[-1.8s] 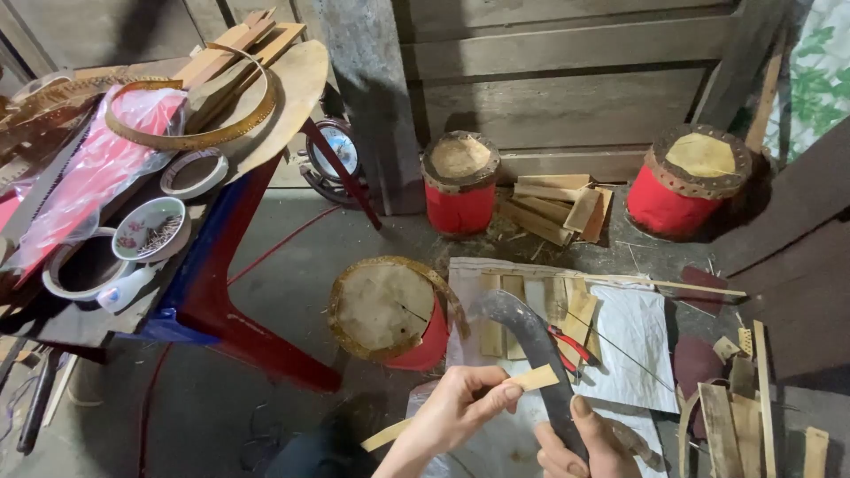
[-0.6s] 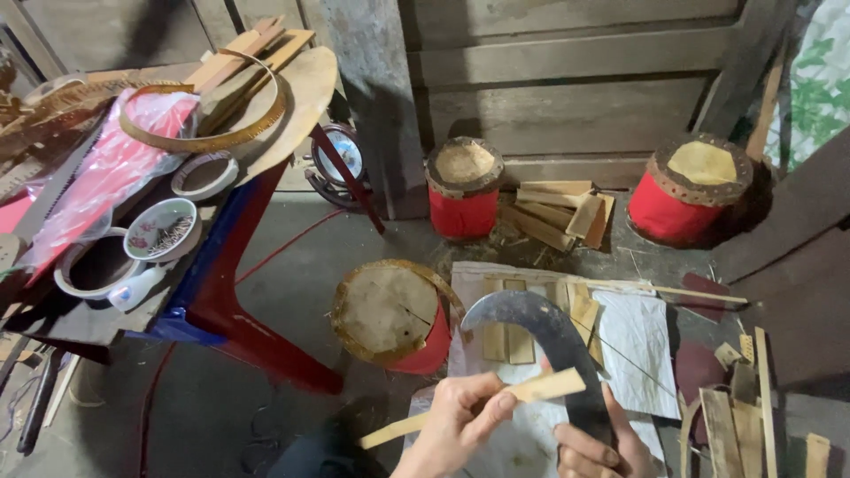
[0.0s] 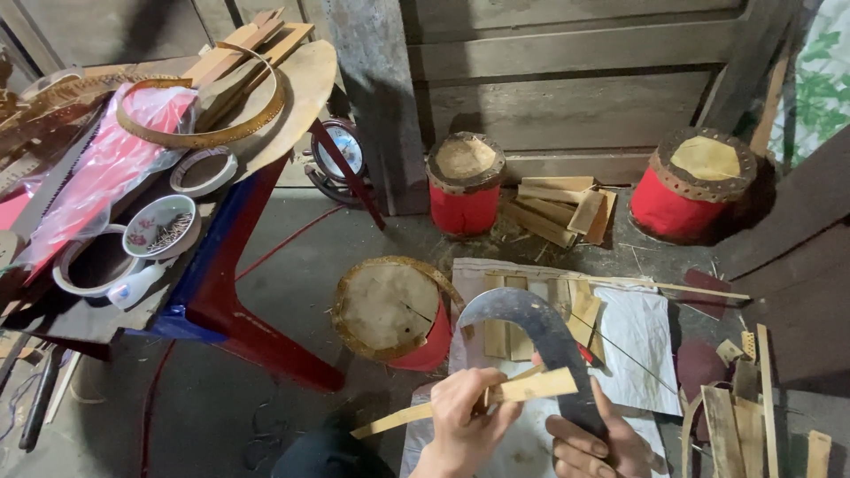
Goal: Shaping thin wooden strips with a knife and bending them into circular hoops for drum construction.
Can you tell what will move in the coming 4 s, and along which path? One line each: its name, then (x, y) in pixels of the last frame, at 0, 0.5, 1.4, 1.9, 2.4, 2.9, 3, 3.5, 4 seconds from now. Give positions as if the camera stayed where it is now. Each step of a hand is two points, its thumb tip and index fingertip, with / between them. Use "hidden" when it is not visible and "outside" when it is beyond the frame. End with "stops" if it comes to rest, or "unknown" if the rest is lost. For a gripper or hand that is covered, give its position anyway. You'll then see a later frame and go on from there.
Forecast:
curved billhook knife: (562, 356) (569, 358) (484, 431) outside stops
long bamboo strip: (458, 402) (453, 397) (449, 347) (450, 362) (469, 399) (479, 390) (479, 389) (480, 396) (491, 394)
thin bamboo sliver: hidden hidden (492, 330) (501, 334) (515, 344) (496, 346) (509, 349) (537, 374) (564, 391)
left hand: (518, 394)/(504, 385) (497, 379)/(497, 367) (461, 317)/(488, 344) (466, 327)/(494, 338) (490, 339)/(486, 354) (471, 347)/(469, 354) (466, 353)/(467, 361) (478, 362)/(484, 348) (469, 342)/(480, 347)
right hand: (597, 383)/(544, 358) (605, 379)/(554, 378) (488, 448)/(508, 430) (520, 379)/(535, 342) (500, 363)/(494, 352) (487, 373)/(488, 359) (491, 371)/(482, 361) (514, 376)/(501, 380) (547, 386)/(529, 394)

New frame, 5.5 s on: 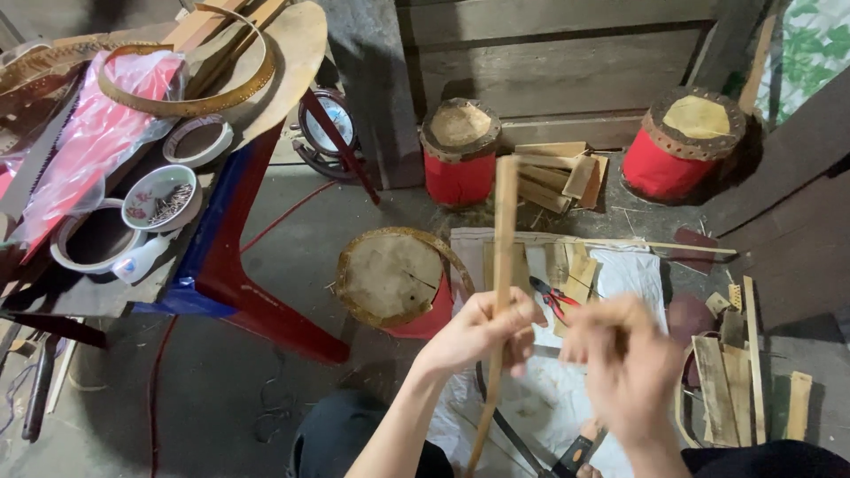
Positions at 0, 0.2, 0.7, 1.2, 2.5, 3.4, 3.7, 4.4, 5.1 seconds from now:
long bamboo strip: (501, 319) (491, 321) (475, 315) (447, 289) (483, 311) (483, 336) stops
thin bamboo sliver: (571, 345) (556, 258) (554, 312) (758, 298) hidden hidden hidden hidden hidden
left hand: (530, 309)/(539, 326) (513, 295)/(524, 334) (491, 277)/(489, 322) (457, 272)/(468, 288) (474, 282)/(489, 270) (490, 303)/(506, 309) (491, 310)/(503, 323) (499, 335)/(500, 334) (504, 331)/(511, 331)
right hand: (588, 313)/(575, 319) (533, 268)/(526, 264) (526, 319)/(520, 353) (725, 287)/(683, 315) unknown

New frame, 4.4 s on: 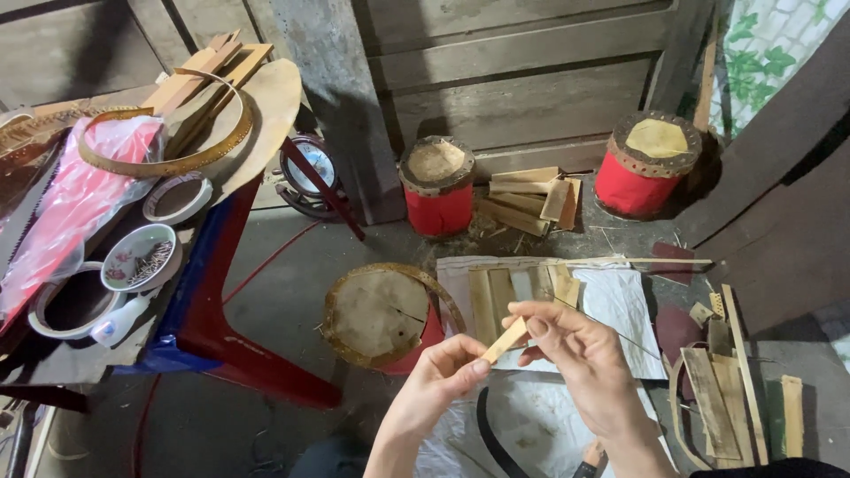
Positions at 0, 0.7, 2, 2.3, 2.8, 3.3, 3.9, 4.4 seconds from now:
long bamboo strip: (471, 374) (470, 372) (472, 386) (470, 382) (442, 381) (463, 398) (494, 374) (579, 340)
left hand: (486, 365)/(487, 364) (491, 361)/(497, 360) (492, 376)/(502, 378) (492, 362)/(493, 373) (478, 346)/(487, 360) (517, 373)/(520, 387) (571, 407)/(576, 404) (634, 414)/(648, 375)
right hand: (531, 333)/(515, 311) (551, 327)/(543, 318) (518, 380)/(508, 342) (510, 357)/(505, 335) (504, 330)/(486, 321) (541, 369)/(525, 348) (675, 358)/(653, 344) (681, 460)/(653, 452)

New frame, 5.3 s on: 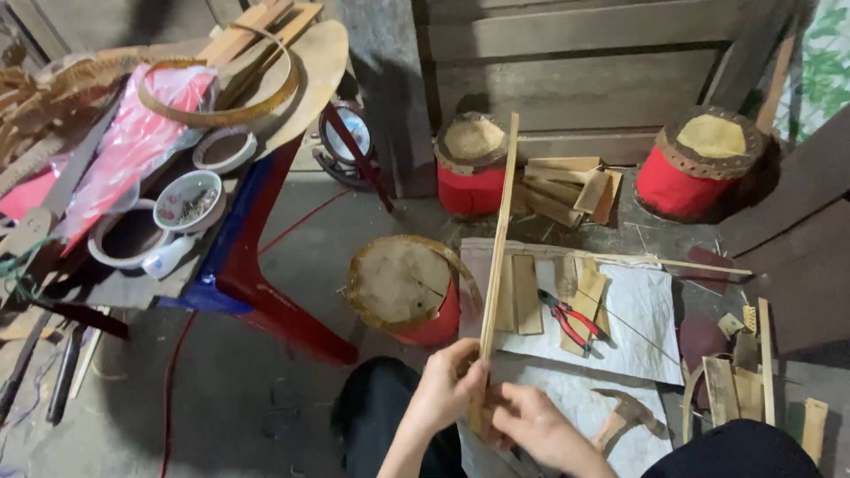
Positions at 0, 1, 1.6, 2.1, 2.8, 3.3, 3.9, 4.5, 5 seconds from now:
curved billhook knife: hidden (566, 329) (565, 360) (634, 360) (591, 374) (579, 371) (566, 366) (534, 367) (536, 366)
long bamboo strip: (497, 272) (425, 253) (417, 266) (453, 262) (497, 339) (548, 407) (432, 433) (424, 423) (427, 423)
left hand: (480, 369)/(488, 355) (437, 359)/(441, 318) (484, 361)/(497, 323) (534, 424)/(566, 367) (551, 372)/(551, 329) (660, 459)/(675, 431) (497, 405)/(508, 398) (484, 382)/(494, 389) (487, 374)/(500, 380)
right hand: (496, 414)/(490, 413) (571, 388)/(543, 345) (600, 427)/(538, 364) (662, 412)/(595, 367) (626, 452)/(591, 391) unknown

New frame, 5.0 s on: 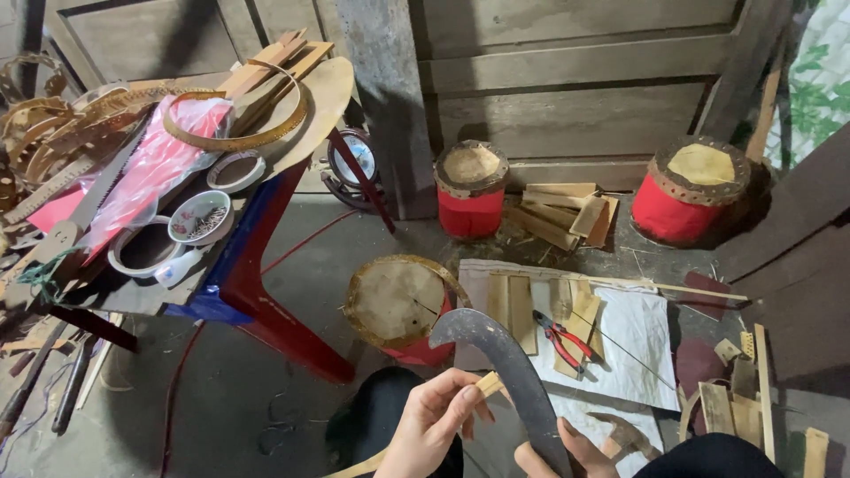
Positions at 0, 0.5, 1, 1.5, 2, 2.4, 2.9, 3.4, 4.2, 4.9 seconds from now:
curved billhook knife: (525, 384) (520, 383) (521, 382) (525, 376) (523, 382) (605, 357) (582, 376) (557, 396) hidden (441, 410)
long bamboo strip: (414, 436) (413, 439) (414, 440) (405, 435) (381, 425) (461, 399) (568, 378) (467, 307) (441, 344) (445, 342)
left hand: (473, 388)/(485, 395) (473, 389)/(485, 398) (474, 387)/(488, 397) (478, 377)/(483, 372) (484, 397)/(481, 386) (504, 417)/(493, 385) (622, 404)/(655, 436) (493, 344)/(509, 334) (433, 338)/(463, 349) (439, 342)/(462, 355)
right hand: (567, 422)/(520, 393) (566, 418)/(522, 408) (560, 415)/(514, 391) (562, 403)/(515, 380) (565, 415)/(522, 417) (656, 416)/(598, 397) unknown

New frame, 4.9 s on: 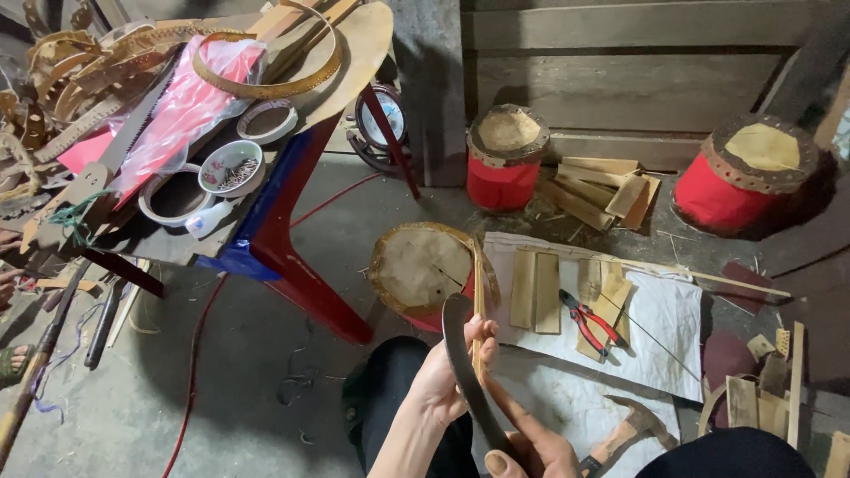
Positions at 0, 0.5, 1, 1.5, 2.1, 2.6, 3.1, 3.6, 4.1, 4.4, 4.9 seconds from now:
curved billhook knife: (469, 384) (468, 385) (475, 381) (575, 361) (530, 377) (513, 383) (490, 391) (480, 395) (487, 393) (489, 392) (554, 376)
long bamboo strip: (478, 316) (478, 317) (481, 316) (490, 325) (489, 291) (516, 303) (594, 343) (658, 322) (615, 351) (643, 346) (597, 363)
left hand: (472, 316)/(495, 331) (473, 317)/(488, 337) (480, 321)/(491, 342) (490, 353)/(524, 355) (492, 402)/(518, 398) (446, 393)/(467, 399) (478, 399)/(489, 412) (467, 415)/(471, 432) (484, 407)/(491, 426) (493, 426)/(497, 432) (480, 433)/(501, 432)
right hand: (485, 452)/(485, 386) (500, 452)/(483, 391) (505, 448)/(491, 396) (601, 410)/(561, 359) (525, 389)/(537, 365) (644, 423)/(603, 352) (498, 452)/(518, 366) (487, 456)/(517, 356) (497, 448)/(541, 358) (499, 451)/(540, 358) (550, 424)/(585, 346)

